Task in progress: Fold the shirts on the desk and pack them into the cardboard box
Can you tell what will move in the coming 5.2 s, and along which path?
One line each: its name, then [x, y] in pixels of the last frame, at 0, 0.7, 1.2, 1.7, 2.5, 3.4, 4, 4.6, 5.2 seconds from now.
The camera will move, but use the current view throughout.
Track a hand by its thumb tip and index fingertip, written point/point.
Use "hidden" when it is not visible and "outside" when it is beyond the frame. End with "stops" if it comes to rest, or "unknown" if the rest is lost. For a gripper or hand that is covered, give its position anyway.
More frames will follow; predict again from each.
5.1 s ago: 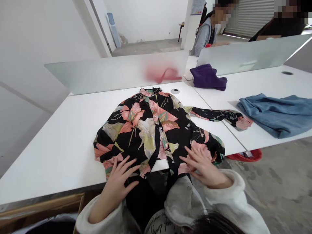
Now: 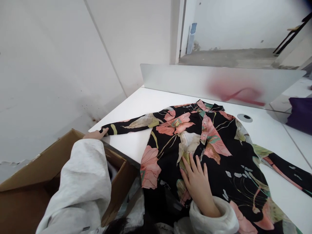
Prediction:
black floral shirt: [202, 151] [201, 153] [198, 151] [198, 147] [199, 136] [199, 143] [201, 151] [199, 146] [196, 143]
right hand: [183, 169]/[182, 158] [183, 169]/[182, 157] [183, 166]/[182, 155] [182, 162]/[182, 150] [182, 149]/[184, 139] outside/[297, 230] outside outside outside

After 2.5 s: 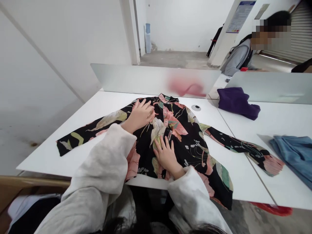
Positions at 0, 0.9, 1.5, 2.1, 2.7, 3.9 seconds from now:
black floral shirt: [166, 133] [167, 141] [168, 148] [167, 143] [165, 141] [168, 140]
left hand: [153, 115]/[154, 109] [123, 176]/[122, 166] [105, 182]/[107, 174] [176, 185]/[170, 191] [161, 185]/[156, 193] [141, 180]/[143, 177]
right hand: [154, 150]/[154, 140] [236, 191]/[233, 180] [248, 200]/[251, 200] [242, 202]/[246, 202] [241, 214]/[237, 196] [170, 199]/[162, 190]

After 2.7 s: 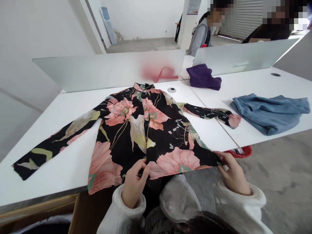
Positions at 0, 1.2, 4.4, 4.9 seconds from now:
black floral shirt: [146, 127] [149, 125] [151, 132] [149, 131]
left hand: [149, 166]/[147, 174] [129, 168]/[131, 165] unknown
right hand: [218, 164]/[213, 152] [162, 174]/[153, 170] [209, 160]/[206, 157] [215, 158]/[214, 160]

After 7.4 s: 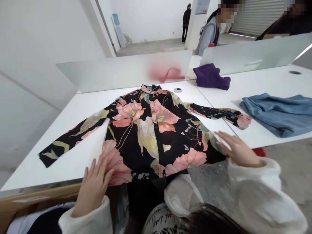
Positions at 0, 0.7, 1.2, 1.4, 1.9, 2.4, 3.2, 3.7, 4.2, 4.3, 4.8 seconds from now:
black floral shirt: [156, 129] [155, 126] [154, 126] stops
left hand: [107, 175]/[115, 164] [162, 110]/[162, 105] [162, 114]/[161, 105] [162, 113]/[161, 105] [161, 113]/[160, 105] [160, 114]/[159, 106] [160, 114]/[160, 108] [159, 114]/[160, 107] [159, 115]/[160, 110] [160, 114]/[160, 109] [173, 103]/[173, 104]
right hand: [217, 142]/[214, 132] [227, 104]/[224, 103] [239, 110]/[232, 105] [238, 111]/[231, 108] [245, 122]/[241, 122] [226, 116]/[226, 110] [229, 120]/[221, 118] [250, 126]/[245, 126] [253, 122]/[253, 122] [241, 120]/[237, 117] [235, 130]/[235, 121]

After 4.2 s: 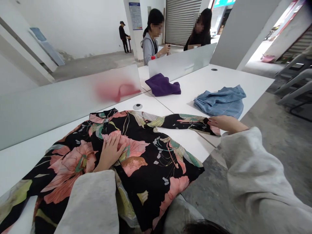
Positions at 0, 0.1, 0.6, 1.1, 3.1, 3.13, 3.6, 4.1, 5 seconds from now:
black floral shirt: [116, 164] [115, 163] [118, 164] [120, 158] [121, 172] [120, 172] [114, 185] [116, 161] [115, 155]
left hand: [124, 146]/[124, 139] [125, 146]/[124, 138] [136, 127]/[136, 127] [150, 117]/[147, 112] outside outside outside [120, 148]/[119, 140] [108, 116]/[107, 111]
right hand: [209, 120]/[208, 119] [200, 122]/[197, 120] [200, 132]/[196, 123] [203, 135]/[199, 126] [209, 158]/[208, 165] [207, 162]/[205, 168] [208, 158]/[208, 159] [123, 111]/[123, 109] [127, 115]/[126, 110]

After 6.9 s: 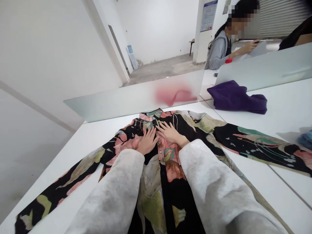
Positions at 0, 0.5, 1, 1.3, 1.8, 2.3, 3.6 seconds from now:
black floral shirt: [161, 159] [162, 163] [164, 161] [165, 162] [162, 168] [161, 168] [161, 174]
left hand: [158, 137]/[156, 129] [95, 167]/[95, 161] [55, 192]/[58, 184] [29, 210]/[21, 205] [91, 179]/[93, 167] [108, 171]/[103, 158] outside
right hand: [158, 133]/[156, 126] [160, 134]/[156, 127] [161, 134]/[157, 128] [161, 134]/[158, 127] [171, 124]/[168, 118] [276, 149]/[274, 140] outside

